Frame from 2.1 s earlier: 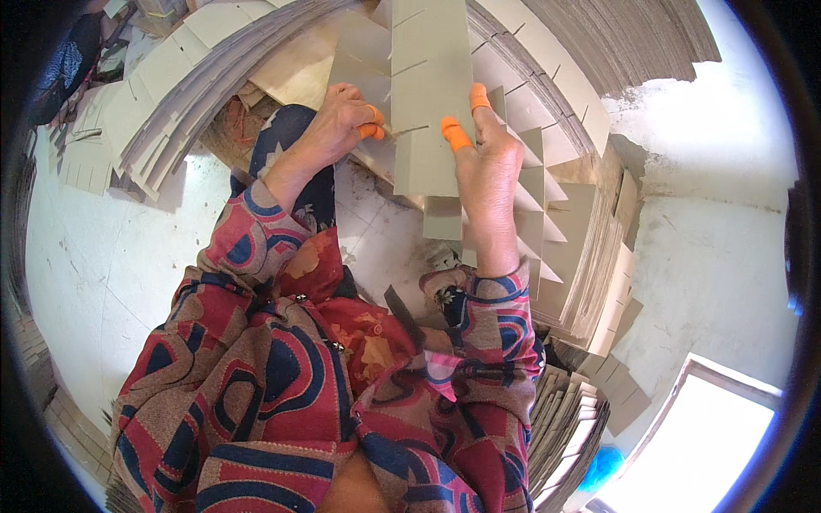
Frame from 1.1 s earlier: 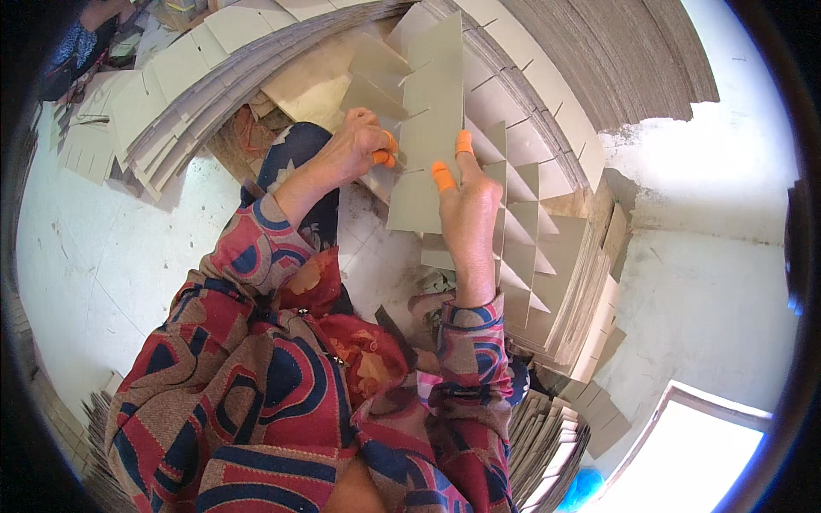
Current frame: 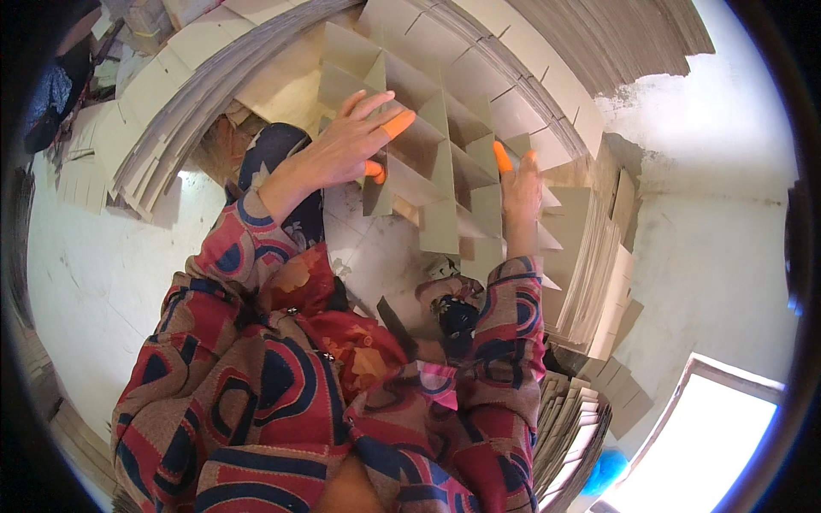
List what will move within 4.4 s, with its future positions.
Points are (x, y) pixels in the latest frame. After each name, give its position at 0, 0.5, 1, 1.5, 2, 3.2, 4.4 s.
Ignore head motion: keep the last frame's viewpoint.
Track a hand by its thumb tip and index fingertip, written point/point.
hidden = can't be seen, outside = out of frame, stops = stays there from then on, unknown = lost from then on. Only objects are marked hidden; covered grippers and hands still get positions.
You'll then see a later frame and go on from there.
cardboard divider grid: (443, 154) (445, 160) (411, 160) (241, 5) (244, 12) outside outside
short slotted cardboard strip: hidden hidden hidden (564, 270) (564, 270) (632, 226) (631, 208)
long slotted cardboard strip: hidden hidden hidden hidden hidden (539, 55) (511, 91)
left hand: (376, 162)/(412, 117) (403, 130)/(445, 107) (389, 139)/(398, 133) (197, 68)/(211, 29) (225, 42)/(218, 20) (493, 92)/(505, 67) (527, 129)/(552, 127)
right hand: (504, 153)/(525, 145) (451, 203)/(485, 179) (451, 216)/(463, 209) (535, 257)/(554, 247) (572, 287)/(578, 284) (600, 256)/(606, 260) (576, 236)/(582, 221)

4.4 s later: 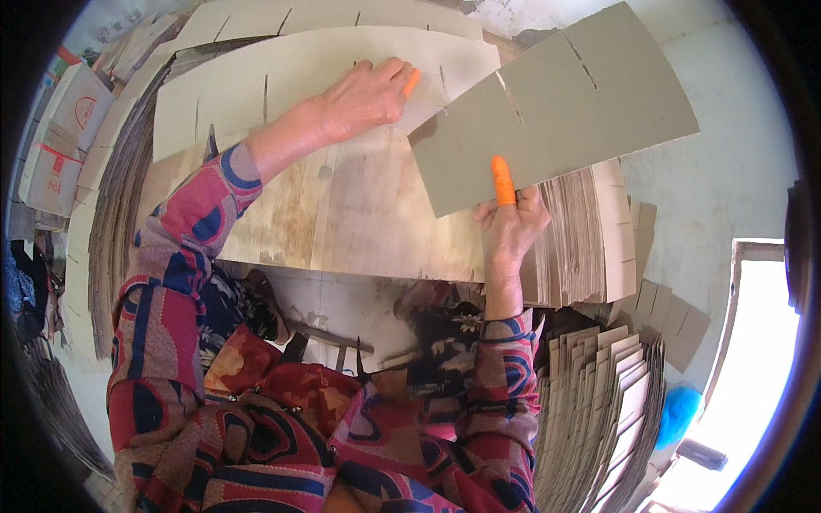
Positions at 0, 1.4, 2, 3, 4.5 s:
short slotted cardboard strip: (552, 113) (534, 96) (536, 102) (531, 117) (531, 102)
long slotted cardboard strip: (314, 80) (356, 184) (362, 184) (336, 235) (366, 235)
long slotted cardboard strip: (340, 15) (320, 19) (325, 35) (324, 164) (365, 200)
long slotted cardboard strip: hidden hidden hidden (330, 22) (332, 86)
left hand: (373, 100)/(401, 76) (364, 46)/(366, 27) (386, 54)/(410, 36) (422, 219)/(435, 179) (423, 127)/(456, 99)
right hand: (503, 188)/(498, 166) (475, 187)/(474, 172) (470, 182)/(470, 176) (494, 186)/(503, 169) (494, 179)/(501, 177)

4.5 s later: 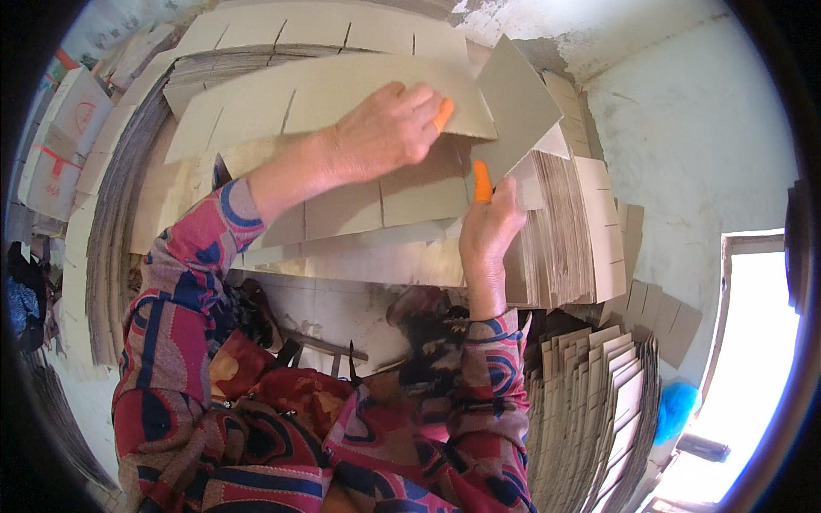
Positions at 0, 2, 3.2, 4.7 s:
short slotted cardboard strip: (516, 109) (412, 219) stops
long slotted cardboard strip: (359, 240) (328, 248) (330, 250) (296, 251)
long slotted cardboard strip: (359, 205) (293, 186) stops
long slotted cardboard strip: (327, 96) (301, 154) stops
short slotted cardboard strip: hidden (501, 192) (567, 185) (369, 220)
left hand: (413, 135)/(444, 107) (307, 246)/(311, 219) (299, 244)/(302, 228) (307, 244)/(309, 245)
right hand: (482, 184)/(488, 182) (528, 230)/(540, 228) (582, 238)/(582, 236) (423, 241)/(431, 203)

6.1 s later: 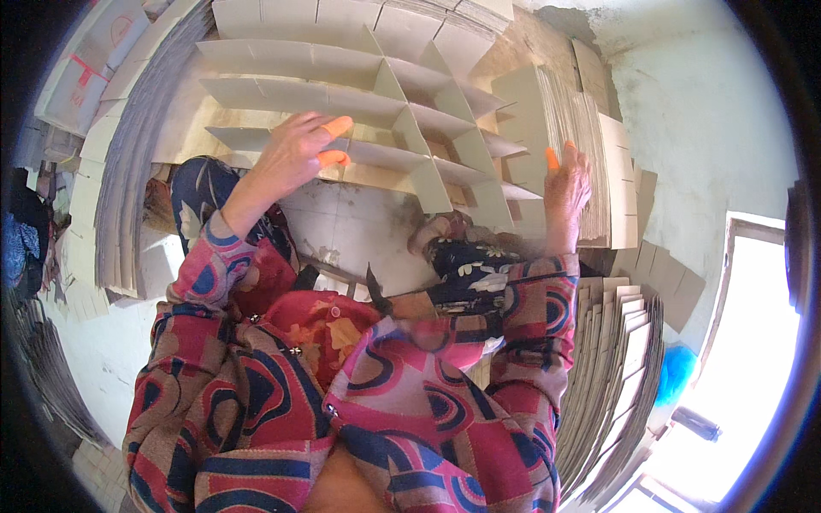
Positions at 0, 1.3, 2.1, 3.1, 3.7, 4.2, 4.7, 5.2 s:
long slotted cardboard strip: (369, 154) (333, 137) (337, 141) (340, 146) (324, 141) (290, 133) (287, 138) (349, 148)
short slotted cardboard strip: (523, 135) (352, 83) (326, 105) (342, 182) stops
short slotted cardboard strip: hidden (519, 143) (519, 143) (525, 127) (315, 57) (232, 75) (230, 82) (225, 92)
left hand: (345, 159)/(350, 124) (303, 141)/(310, 134) (303, 138)/(316, 130) (271, 142)/(259, 96) (261, 134)/(254, 114) (262, 130)/(260, 115) stops
right hand: (561, 159)/(567, 146) (405, 119)/(416, 66) (363, 124)/(365, 112) (557, 170)/(562, 169) (401, 78)/(415, 65) (310, 68)/(322, 30) (298, 74)/(308, 53) (295, 84)/(297, 79)

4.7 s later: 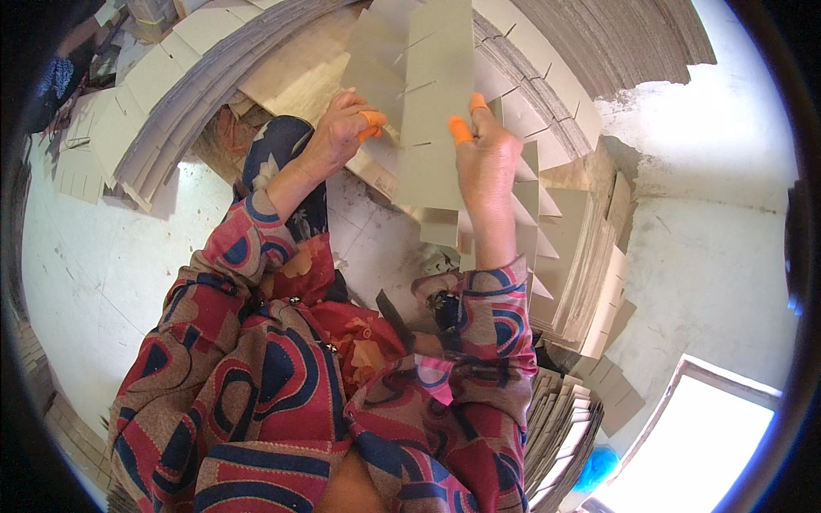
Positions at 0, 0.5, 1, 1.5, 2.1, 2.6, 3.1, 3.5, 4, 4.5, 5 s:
long slotted cardboard strip: (387, 154) (435, 193) (432, 184) (426, 185) hidden hidden hidden hidden hidden hidden hidden
long slotted cardboard strip: (385, 100) (385, 100) (385, 100) (450, 140) hidden hidden hidden hidden hidden hidden hidden
long slotted cardboard strip: (385, 54) (385, 54) (385, 54) (454, 96) hidden hidden hidden hidden hidden hidden hidden
short slotted cardboard strip: (496, 184) (496, 184) (496, 184) (491, 208) hidden hidden hidden hidden hidden hidden hidden
short slotted cardboard strip: (439, 227) (439, 227) (439, 227) (458, 166) hidden hidden hidden hidden hidden hidden hidden
short slotted cardboard strip: (436, 105) (414, 103) (399, 111) (405, 127) hidden hidden hidden hidden hidden hidden hidden
short slotted cardboard strip: hidden hidden hidden (567, 252) (567, 252) (567, 252) (567, 252) (577, 247) (664, 222) (635, 195) (622, 186)
long slotted cardboard strip: hidden hidden hidden hidden hidden hidden (508, 31) (508, 31) (508, 31) (501, 42) (441, 108)
left hand: (374, 130)/(382, 122) (377, 133)/(386, 121) (378, 127)/(387, 117) (377, 148)/(398, 114) (417, 105)/(433, 98) (326, 30)/(347, 6) (181, 40)/(188, 10) (236, 34)/(218, 12) (483, 93)/(489, 69) (502, 91)/(512, 87) (503, 149)/(506, 146)
right hand: (453, 121)/(471, 109) (440, 123)/(446, 121) (398, 128)/(411, 123) (494, 127)/(520, 125) (472, 182)/(475, 180) (552, 232)/(572, 217) (558, 276)/(572, 275) (570, 274)/(568, 288) (609, 251)/(611, 252) (586, 229)/(597, 228) (569, 216)/(585, 217)

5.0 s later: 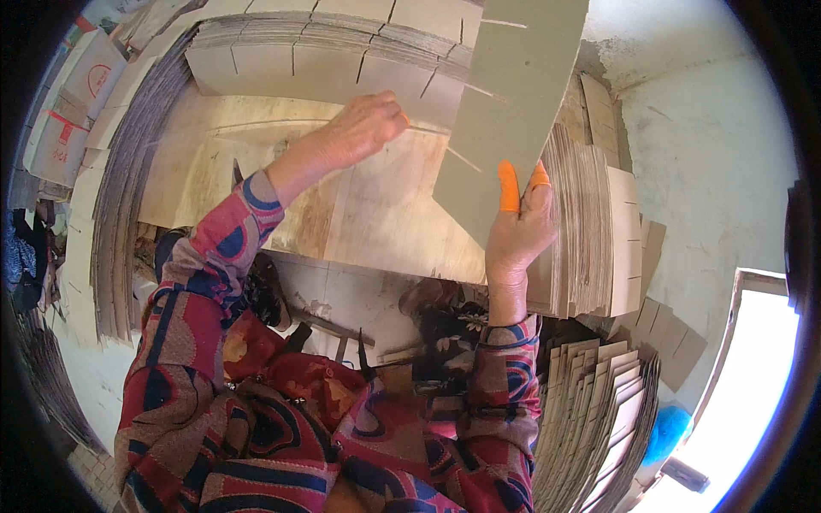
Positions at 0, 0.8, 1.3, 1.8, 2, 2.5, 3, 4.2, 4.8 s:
short slotted cardboard strip: (507, 109) (514, 120) (507, 125) (499, 128) (477, 103) (520, 151) (547, 158) (505, 148) (528, 101)
long slotted cardboard strip: (308, 126) (299, 135) (293, 147) (318, 154) (315, 165) (364, 202) (380, 203) stops
left hand: (388, 132)/(391, 126) (392, 162)/(389, 157) (385, 169)/(383, 166) (397, 178)/(411, 169) (394, 197)/(420, 183) unknown
right hand: (506, 174)/(531, 164) (504, 182)/(528, 165) (497, 185)/(525, 165) (476, 188)/(510, 155) (458, 198)/(497, 157) (478, 211)/(514, 173) (484, 215)/(530, 175) (469, 205)/(512, 163) (476, 201)/(522, 162)

